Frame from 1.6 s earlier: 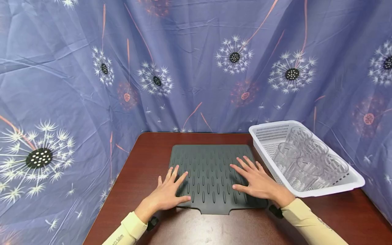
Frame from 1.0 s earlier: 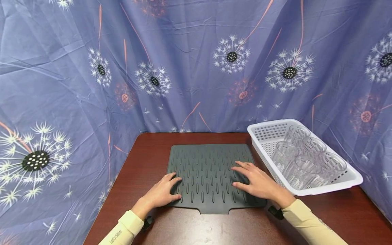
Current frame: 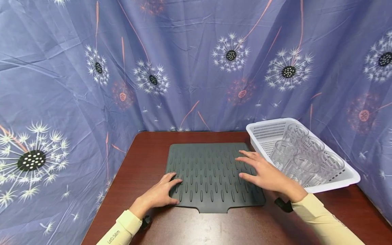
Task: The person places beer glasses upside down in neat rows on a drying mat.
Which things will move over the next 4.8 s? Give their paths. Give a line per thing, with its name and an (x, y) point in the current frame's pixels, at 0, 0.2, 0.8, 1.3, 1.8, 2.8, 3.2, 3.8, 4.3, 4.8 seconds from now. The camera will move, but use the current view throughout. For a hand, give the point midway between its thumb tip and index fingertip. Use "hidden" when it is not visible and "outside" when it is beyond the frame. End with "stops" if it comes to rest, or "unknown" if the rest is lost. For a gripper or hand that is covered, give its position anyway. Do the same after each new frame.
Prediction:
right hand: (241, 168) (246, 163) (258, 144) (270, 131) (281, 119) (292, 122) (293, 128) (295, 130) (296, 126) (298, 119)

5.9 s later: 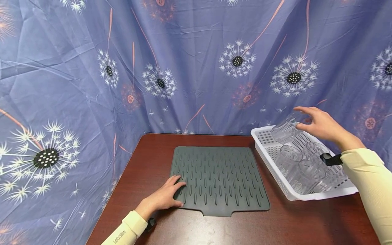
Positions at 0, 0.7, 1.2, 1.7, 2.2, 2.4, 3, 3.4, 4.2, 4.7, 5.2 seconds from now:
clear beer mug with handle: (288, 130) (269, 134) (255, 144) (243, 150) (234, 158) (232, 160) (228, 165) (226, 167) (216, 169) stops
right hand: (298, 117) (281, 121) (267, 133) (256, 141) (248, 149) (248, 151) (245, 157) (244, 159) (235, 162) (231, 163) (231, 164)

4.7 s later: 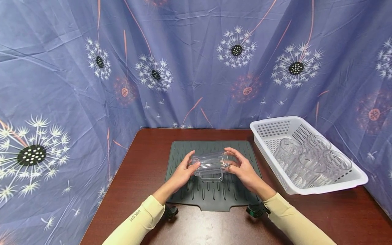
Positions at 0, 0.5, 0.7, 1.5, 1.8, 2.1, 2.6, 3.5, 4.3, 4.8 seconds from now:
clear beer mug with handle: (211, 165) (210, 165) (210, 165) (210, 162) (211, 163) (209, 163) (206, 162) (200, 160) (191, 154) (186, 150)
left hand: (201, 157) (202, 158) (202, 158) (202, 156) (202, 156) (201, 155) (199, 156) (193, 154) (187, 146) (184, 142)
right hand: (229, 159) (229, 159) (229, 160) (228, 158) (229, 159) (227, 160) (224, 160) (232, 156) (242, 152) (247, 149)

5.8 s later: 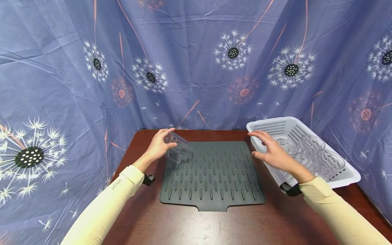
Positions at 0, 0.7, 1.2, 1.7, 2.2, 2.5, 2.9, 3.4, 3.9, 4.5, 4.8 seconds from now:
left hand: (179, 136) (181, 136) (184, 135) (183, 136) (184, 136) (185, 135) stops
right hand: (254, 144) (260, 144) (268, 145) (275, 145) (276, 147) (278, 148) stops

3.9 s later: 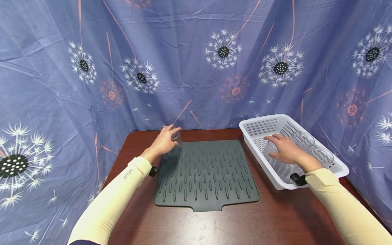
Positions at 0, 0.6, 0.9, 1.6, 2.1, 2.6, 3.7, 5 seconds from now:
left hand: (183, 136) (181, 134) (181, 136) (181, 144) (187, 157) (188, 170) (185, 186) (184, 187)

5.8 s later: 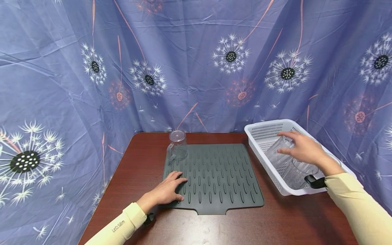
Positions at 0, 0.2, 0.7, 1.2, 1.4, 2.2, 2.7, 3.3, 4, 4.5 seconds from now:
clear beer mug with handle: (279, 151) (279, 149) (277, 145) (273, 141) (269, 142) (257, 148) (248, 153) (237, 157) (232, 163) (228, 166)
right hand: (281, 142) (283, 140) (287, 134) (285, 132) (281, 133) (271, 139) (262, 144) (250, 148) (245, 154) (241, 157)

